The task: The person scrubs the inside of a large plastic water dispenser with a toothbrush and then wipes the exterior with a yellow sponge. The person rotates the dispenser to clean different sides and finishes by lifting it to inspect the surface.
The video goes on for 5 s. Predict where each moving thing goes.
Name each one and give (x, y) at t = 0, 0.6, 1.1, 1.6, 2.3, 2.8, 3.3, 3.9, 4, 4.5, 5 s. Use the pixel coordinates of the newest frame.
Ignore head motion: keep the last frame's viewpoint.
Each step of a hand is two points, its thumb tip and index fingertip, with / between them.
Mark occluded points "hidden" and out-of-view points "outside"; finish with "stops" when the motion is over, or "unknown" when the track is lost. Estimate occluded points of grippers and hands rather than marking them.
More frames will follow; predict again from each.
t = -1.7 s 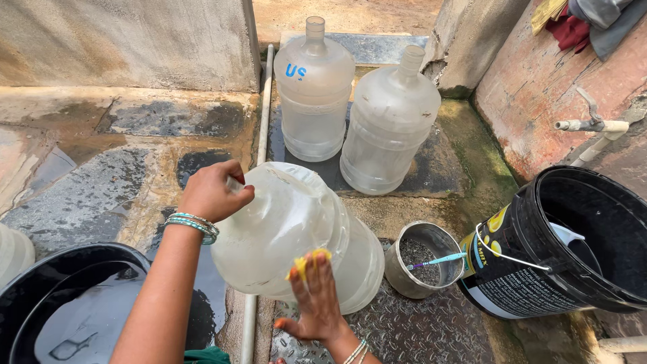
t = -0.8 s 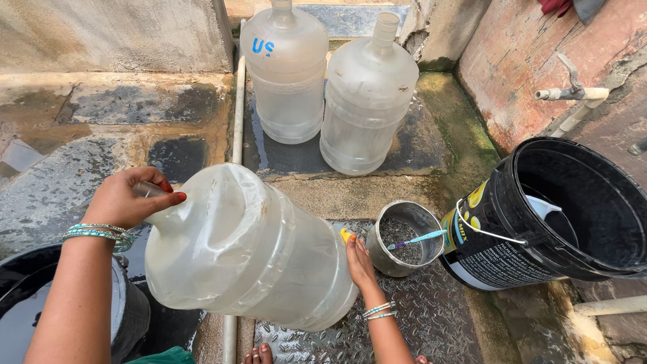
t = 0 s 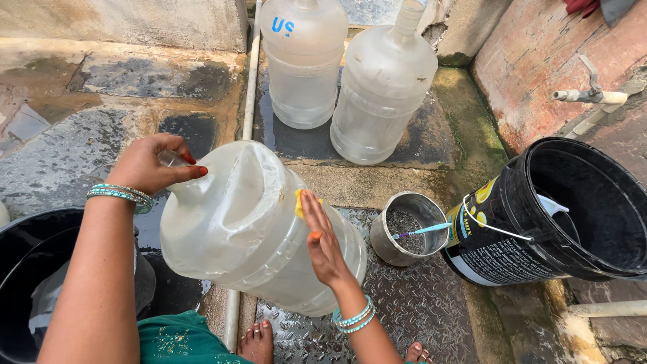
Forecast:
large dented clear plastic water jug: (261, 229) (256, 214) (256, 216) (261, 211) (264, 210) (260, 206) (262, 207) (257, 207) (256, 216) (263, 218) (253, 215)
small yellow sponge: (303, 203) (324, 213) (318, 211) (310, 208) (280, 226) (309, 208) (366, 215) (359, 243) (364, 246) (359, 228) (352, 206)
left hand: (203, 176)/(189, 167) (194, 164)/(175, 157) (195, 162)/(178, 157) (199, 160)/(181, 157) (196, 160)/(183, 156) (186, 161)/(174, 157) (190, 162)/(180, 158) (172, 157)/(164, 152) (182, 163)/(159, 161) (193, 187)/(173, 163) (197, 171)/(170, 157)
right hand: (319, 239)/(312, 200) (321, 241)/(329, 213) (383, 239)/(358, 241) (310, 248)/(314, 209) (266, 283)/(286, 225) (298, 250)/(313, 209) (375, 224)/(372, 209) (394, 240)/(359, 240) (394, 229)/(360, 232) (372, 212)/(365, 212) (358, 209)/(355, 199)

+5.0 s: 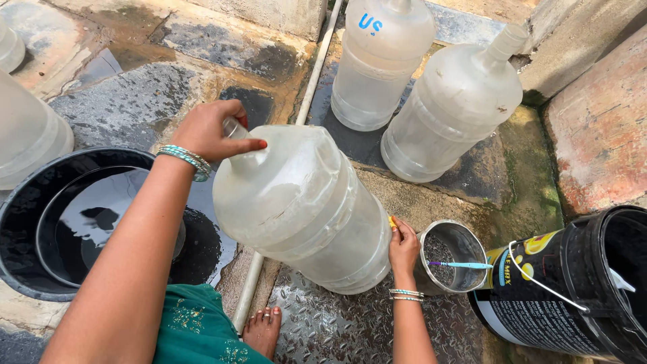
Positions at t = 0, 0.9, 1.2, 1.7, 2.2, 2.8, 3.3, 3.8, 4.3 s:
large dented clear plastic water jug: (302, 207) (304, 206) (304, 199) (304, 202) (313, 190) (305, 199) (306, 194) (310, 197) (323, 205)
small yellow sponge: (391, 222) (386, 233) (377, 231) (392, 242) (348, 238) (398, 249) (369, 232) (334, 211) (336, 196)
left hand: (263, 150)/(240, 130) (263, 142)/(249, 128) (254, 145)/(240, 129) (263, 138)/(247, 127) (271, 131)/(260, 121) (258, 135)/(232, 124) (254, 135)/(230, 124) (262, 132)/(242, 120) (295, 133)/(279, 123)
right hand: (397, 227)/(397, 215) (385, 240)/(389, 229) (377, 244)/(376, 230) (399, 254)/(398, 240) (323, 260)/(355, 237) (419, 256)/(392, 247) (342, 254)/(373, 230) (319, 262)/(344, 209) (284, 249)/(315, 191)

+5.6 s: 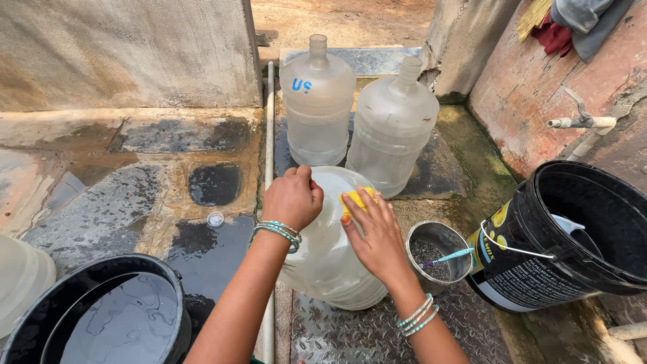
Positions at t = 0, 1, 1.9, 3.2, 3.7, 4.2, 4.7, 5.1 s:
large dented clear plastic water jug: (329, 240) (341, 237) (310, 240) (268, 240) (277, 221) (276, 222) (272, 225) (269, 240)
small yellow sponge: (357, 199) (342, 279) (349, 239) (346, 288) hidden hidden hidden (362, 230)
left hand: (310, 185)/(305, 184) (315, 185)/(304, 181) (266, 203)/(255, 197) (345, 232)/(335, 214) (345, 219)/(339, 207) (344, 214)/(338, 205) (345, 213)/(337, 204) (349, 222)/(340, 209)
right hand: (343, 223)/(345, 198) (318, 322)/(338, 282) (349, 291)/(348, 245) (327, 316)/(348, 285) (359, 267)/(340, 268) (358, 262)/(332, 262) (361, 262)/(337, 257) (384, 225)/(361, 221)

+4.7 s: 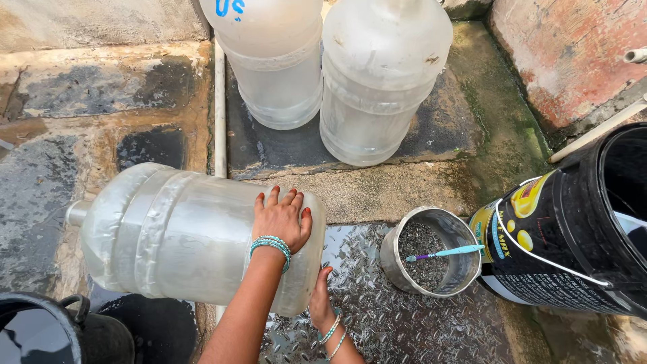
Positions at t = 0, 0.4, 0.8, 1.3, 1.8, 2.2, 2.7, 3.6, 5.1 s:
large dented clear plastic water jug: (200, 240) (198, 261) (230, 297) (259, 296) (256, 280) (263, 273) (264, 270) (271, 284) (271, 276)
small yellow sponge: hidden (333, 225) (339, 268) (359, 235) (331, 199) (248, 244) (206, 292) (311, 233) (307, 270)
left hand: (306, 211)/(298, 193) (312, 224)/(300, 202) (303, 238)/(300, 217) (217, 281)/(167, 252) (217, 262)/(175, 241) (182, 249)/(176, 232) (188, 243)/(182, 227) (199, 259)/(179, 241) (193, 242)/(177, 230)
right hand: (333, 267)/(306, 254) (361, 222)/(333, 210) (316, 289)/(331, 257) (349, 248)/(366, 221) (321, 203)/(340, 193) (228, 277)/(242, 234) (189, 341)/(190, 296) (274, 253)/(304, 218) (283, 311)/(296, 268)

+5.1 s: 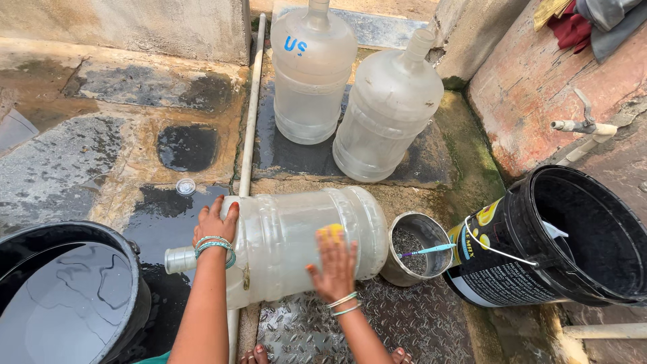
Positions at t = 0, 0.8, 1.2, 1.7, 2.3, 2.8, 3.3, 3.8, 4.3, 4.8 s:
small yellow sponge: (331, 234) (343, 212) (358, 213) (302, 237) (311, 251) (390, 236) (257, 236) (256, 250) (327, 245) (388, 251)
left hand: (235, 206)/(219, 197) (249, 214)/(226, 209) (235, 209)/(225, 207) (236, 207)/(226, 205) (234, 206)/(222, 205) (245, 229)/(214, 205) (233, 215)/(220, 205) (233, 210)/(221, 202) (233, 210)/(221, 202) (195, 214)/(196, 212)
right hand: (308, 264)/(322, 231) (313, 221)/(331, 204) (341, 225)/(356, 205) (281, 270)/(295, 234) (291, 287)/(308, 252) (371, 229)/(392, 237) (246, 261)/(256, 232) (229, 297)/(242, 257) (304, 273)/(324, 243) (369, 249)/(390, 240)

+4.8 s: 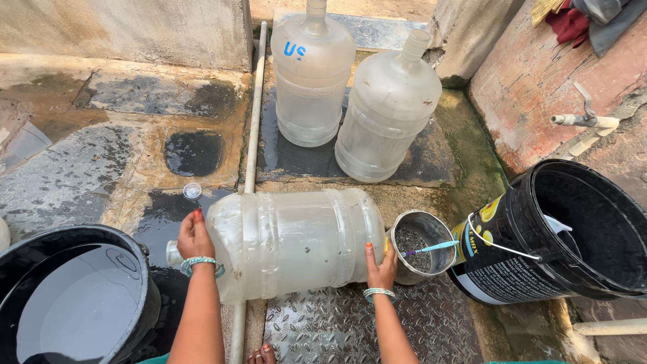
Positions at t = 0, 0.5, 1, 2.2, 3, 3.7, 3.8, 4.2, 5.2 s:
small yellow sponge: (386, 246) (382, 223) (350, 209) (360, 226) (316, 241) (389, 243) (386, 229) (253, 249) (253, 204)
left hand: (197, 212)/(198, 211) (239, 217)/(216, 212) (234, 212)/(218, 209) (236, 212)/(220, 209) (233, 212)/(217, 209) (233, 218)/(211, 214) (236, 219)/(213, 210) (228, 212)/(214, 210) (222, 209)/(217, 209)
right hand: (368, 244)/(388, 235) (349, 217)/(379, 211) (330, 219)/(343, 203) (347, 240)/(357, 219) (279, 270)/(305, 236) (369, 236)/(381, 244) (373, 225)/(386, 227) (232, 286)/(246, 243) (241, 215)/(249, 201)

